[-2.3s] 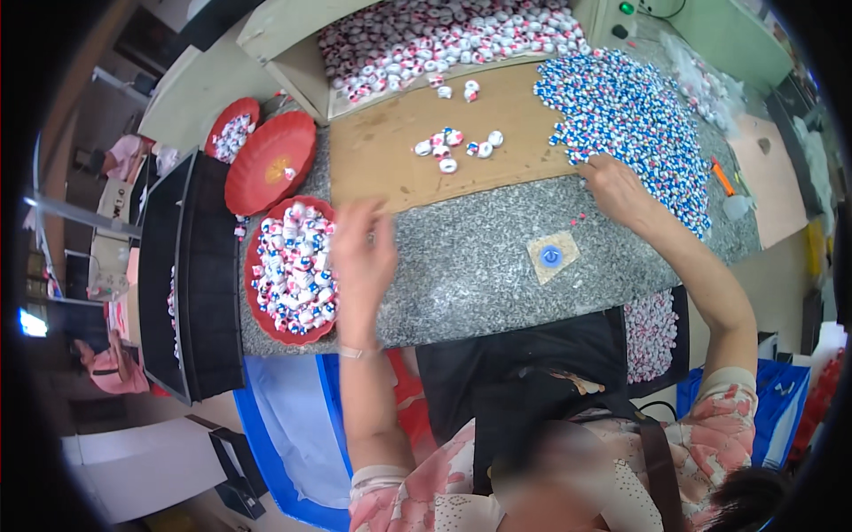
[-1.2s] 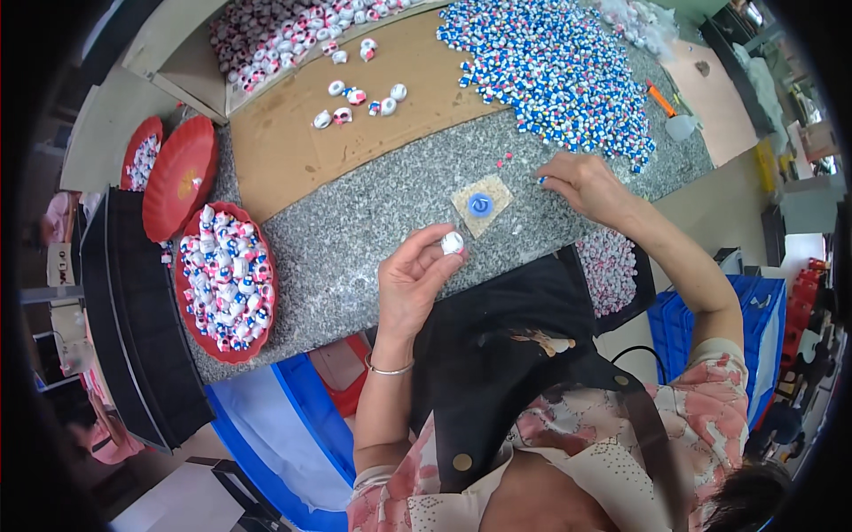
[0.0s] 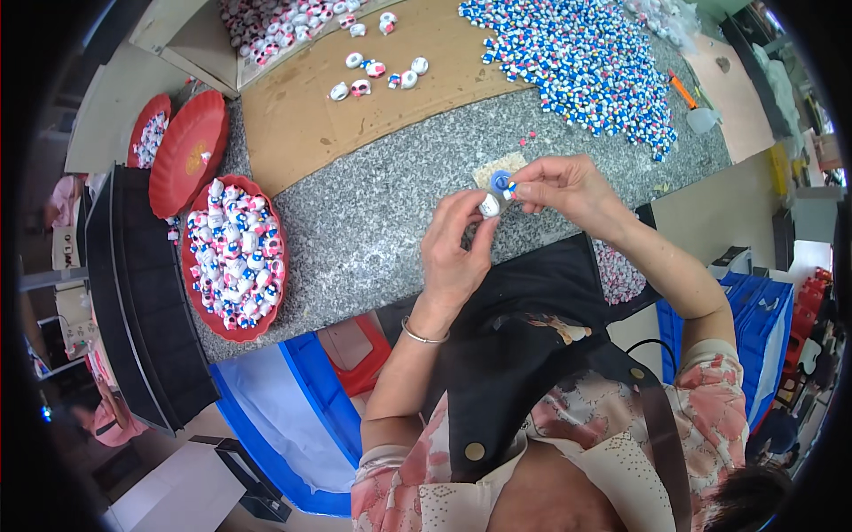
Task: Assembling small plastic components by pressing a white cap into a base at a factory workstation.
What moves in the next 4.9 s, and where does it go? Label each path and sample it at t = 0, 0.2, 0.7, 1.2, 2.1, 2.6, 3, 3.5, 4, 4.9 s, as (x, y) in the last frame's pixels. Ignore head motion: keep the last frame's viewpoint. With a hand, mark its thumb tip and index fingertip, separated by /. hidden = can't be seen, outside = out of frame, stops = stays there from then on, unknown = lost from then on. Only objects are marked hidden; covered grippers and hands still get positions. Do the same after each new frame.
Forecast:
white and pink plastic cap: (489, 205) (504, 219) (477, 246) hidden hidden hidden hidden hidden hidden hidden
white and pink plastic cap: (338, 92) (338, 92) (338, 92) (338, 92) (333, 106) (363, 148) (427, 192) (508, 352) (506, 316) (454, 243)
small blue and white plastic base: (510, 189) (518, 211) (489, 243) hidden hidden hidden hidden hidden hidden hidden
small blue and white plastic base: hidden hidden hidden hidden hidden (579, 164) (575, 171) (572, 176) (570, 168) (561, 165)
left hand: (494, 218)/(486, 193) (501, 230)/(503, 199) (468, 248)/(482, 229) (263, 185)/(247, 156) (343, 110)/(337, 99) (362, 160)/(355, 140) (420, 207)/(419, 185) (502, 353)/(509, 348) (494, 332)/(502, 305) (459, 262)/(452, 225)
right hand: (519, 191)/(510, 188) (524, 213)/(515, 207) (496, 244)/(486, 238) (559, 119)/(549, 116) (735, 30)/(727, 24) (580, 175)/(575, 161) (573, 179)/(574, 165) (572, 185)/(569, 172) (573, 177)/(569, 164) (569, 169)/(570, 164)

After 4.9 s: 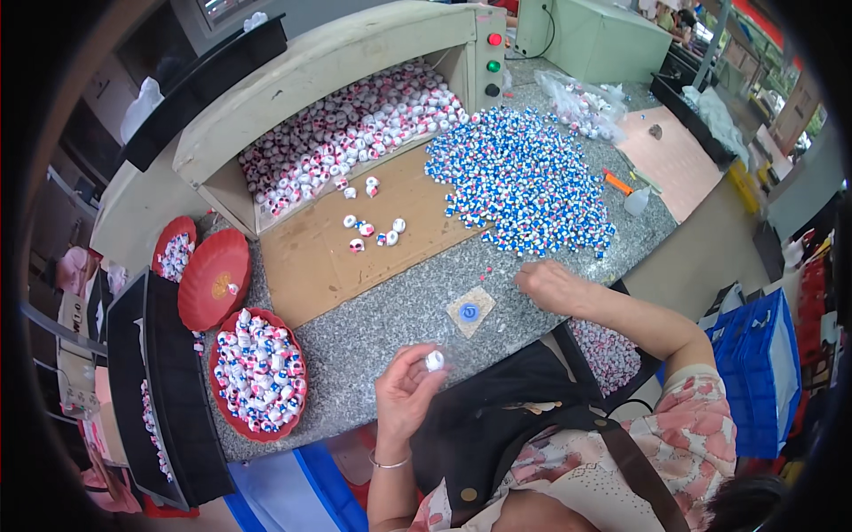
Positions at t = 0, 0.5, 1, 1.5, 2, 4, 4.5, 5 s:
white and pink plastic cap: (434, 360) (459, 357) (509, 348) (644, 331) (430, 374) (402, 355) (445, 363) (441, 363)
small blue and white plastic base: (517, 286) (513, 286) (525, 296) (523, 301) hidden (532, 298) (533, 289) (531, 290)
left hand: (441, 374)/(432, 348) outside (506, 391)/(519, 333) (643, 336)/(665, 278) (433, 387)/(423, 366) (403, 377)/(388, 359) (450, 375)/(444, 352) (443, 376)/(437, 356)
right hand: (526, 287)/(526, 283) (520, 292)/(518, 285) (527, 304)/(527, 297) (530, 307)/(528, 297) (541, 299)/(535, 296) (533, 303)/(533, 294) (534, 294)/(536, 288) (620, 233)/(616, 231)

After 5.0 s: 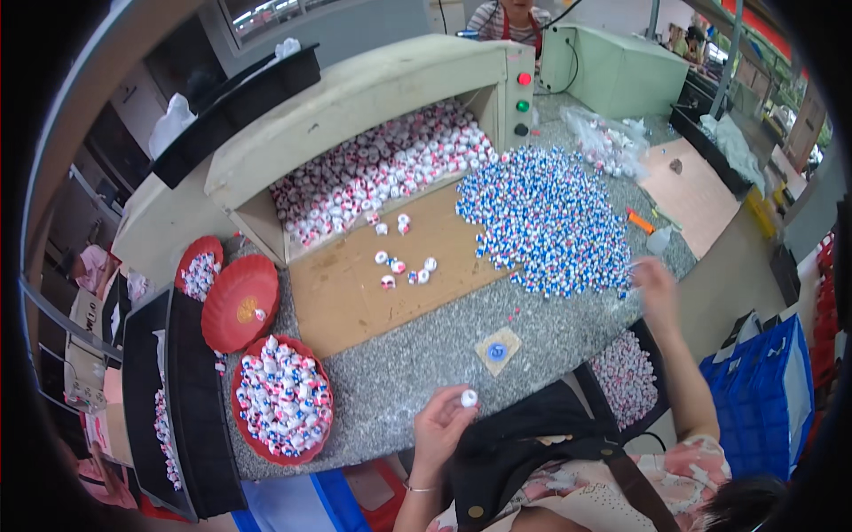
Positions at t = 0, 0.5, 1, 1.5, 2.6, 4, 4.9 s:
white and pink plastic cap: (469, 398) (427, 378) (413, 422) (513, 214) (569, 320) (453, 365) (507, 277)
small blue and white plastic base: (559, 329) (557, 330) (559, 331) (558, 318) hidden (726, 238) hidden
left hand: (469, 410)/(465, 391) (432, 388)/(421, 373) (420, 421)/(412, 420) (498, 218)/(510, 211) (568, 335)/(573, 303) (461, 374)/(457, 347) (503, 283)/(506, 268)
right hand: (646, 272)/(642, 269) (560, 335)/(561, 323) (560, 337)/(561, 327) (560, 325)/(560, 315) (555, 323)/(555, 314) (718, 247)/(714, 242) (551, 301)/(526, 277)

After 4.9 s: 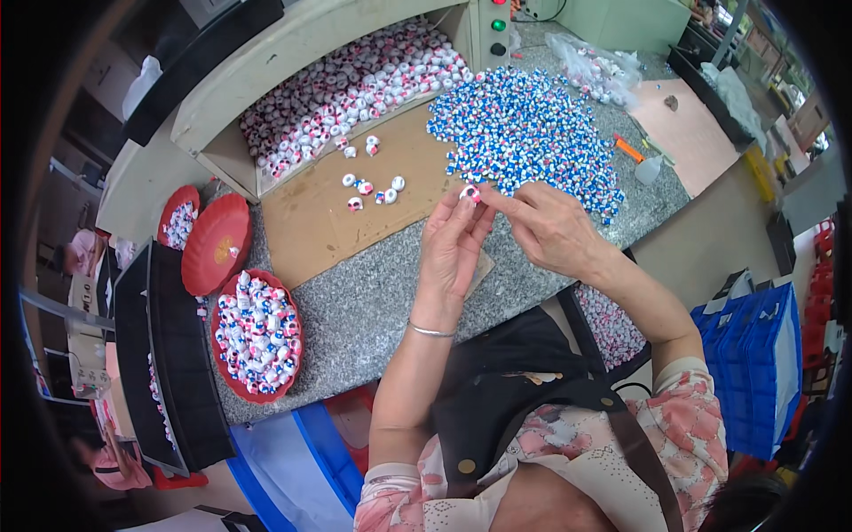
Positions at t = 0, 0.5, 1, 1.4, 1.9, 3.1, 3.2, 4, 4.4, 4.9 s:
white and pink plastic cap: (470, 194) (468, 193) (491, 177) (450, 210) (413, 286) (435, 252) (440, 190) (521, 168) (472, 235) (419, 318)
small blue and white plastic base: hidden hidden (526, 206) (751, 177) hidden (530, 247) (511, 235) (558, 198) (543, 245) (531, 260)
left hand: (465, 200)/(469, 185) (465, 197)/(466, 186) (490, 182)/(486, 171) (444, 215)/(444, 201) (420, 295)/(417, 270) (437, 263)/(433, 238) (438, 206)/(434, 180) (519, 178)/(511, 162) (470, 244)/(467, 225) (419, 328)/(413, 303)
right hand: (518, 220)/(487, 192) (514, 226)/(482, 205) (536, 211)/(510, 175) (738, 181)/(740, 152) (543, 259)/(535, 248) (535, 253)/(527, 244) (515, 242)/(492, 213) (554, 205)/(540, 161) (546, 249)/(535, 230) (541, 266)/(539, 261)

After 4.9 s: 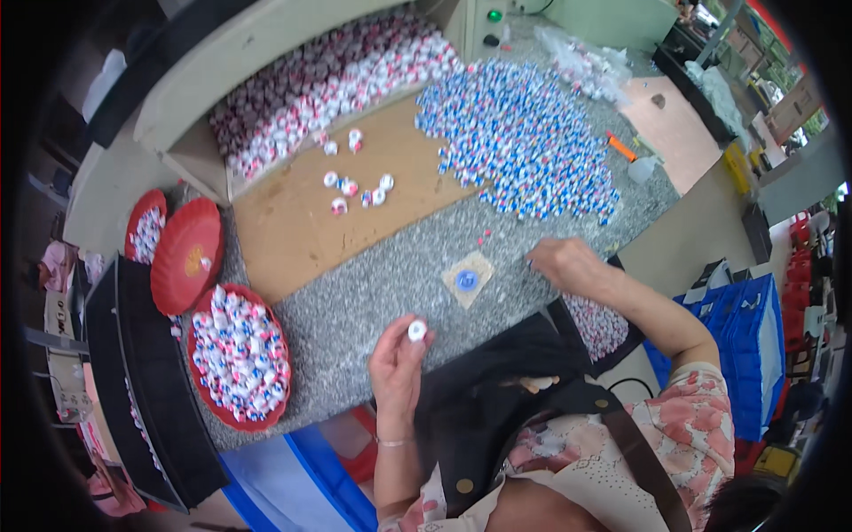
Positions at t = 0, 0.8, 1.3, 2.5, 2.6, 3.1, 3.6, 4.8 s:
white and pink plastic cap: (417, 330) (418, 315) (447, 300) hidden hidden hidden hidden hidden
white and pink plastic cap: (339, 205) (339, 205) (339, 205) (339, 205) (339, 205) (388, 249) (426, 323) (472, 322)
small blue and white plastic base: (530, 261) (466, 277) (470, 281) hidden hidden hidden hidden hidden
small blue and white plastic base: hidden hidden hidden hidden hidden (522, 252) (489, 276) (483, 318)
left hand: (418, 341)/(408, 314) (428, 328)/(414, 303) (456, 313)/(442, 290) (267, 317)/(243, 296) (311, 267)/(302, 248) (395, 259)/(392, 240) (434, 334)/(425, 306) (473, 327)/(479, 304)
right hand: (541, 267)/(538, 262) (490, 277)/(483, 276) (479, 284)/(473, 281) (488, 197)/(485, 194) (490, 198)/(482, 196) (530, 253)/(520, 244) (500, 276)/(491, 268) (490, 314)/(481, 309)

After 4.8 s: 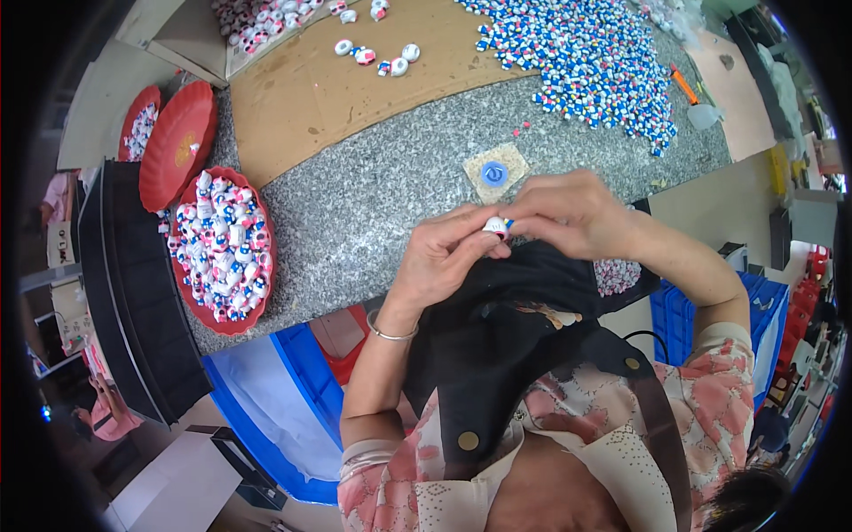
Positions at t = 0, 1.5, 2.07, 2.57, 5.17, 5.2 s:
translucent glue squeeze bottle: (703, 116) (602, 152) (536, 169) (531, 170) (705, 111) (705, 111)
pile of blue and white plastic bases: (586, 60) (586, 60) (586, 60) (586, 60) (565, 30) (569, 27)
left hand: (493, 234)/(506, 207) (366, 238)/(354, 216) (371, 240)/(362, 221) (373, 240)/(367, 223) (400, 79)/(397, 59) (397, 78)/(395, 59)
right hand: (517, 222)/(507, 213) (597, 165)/(586, 135) (552, 190)/(539, 155) (549, 186)/(541, 158) (568, 61)/(596, 28) (573, 59)/(599, 25)

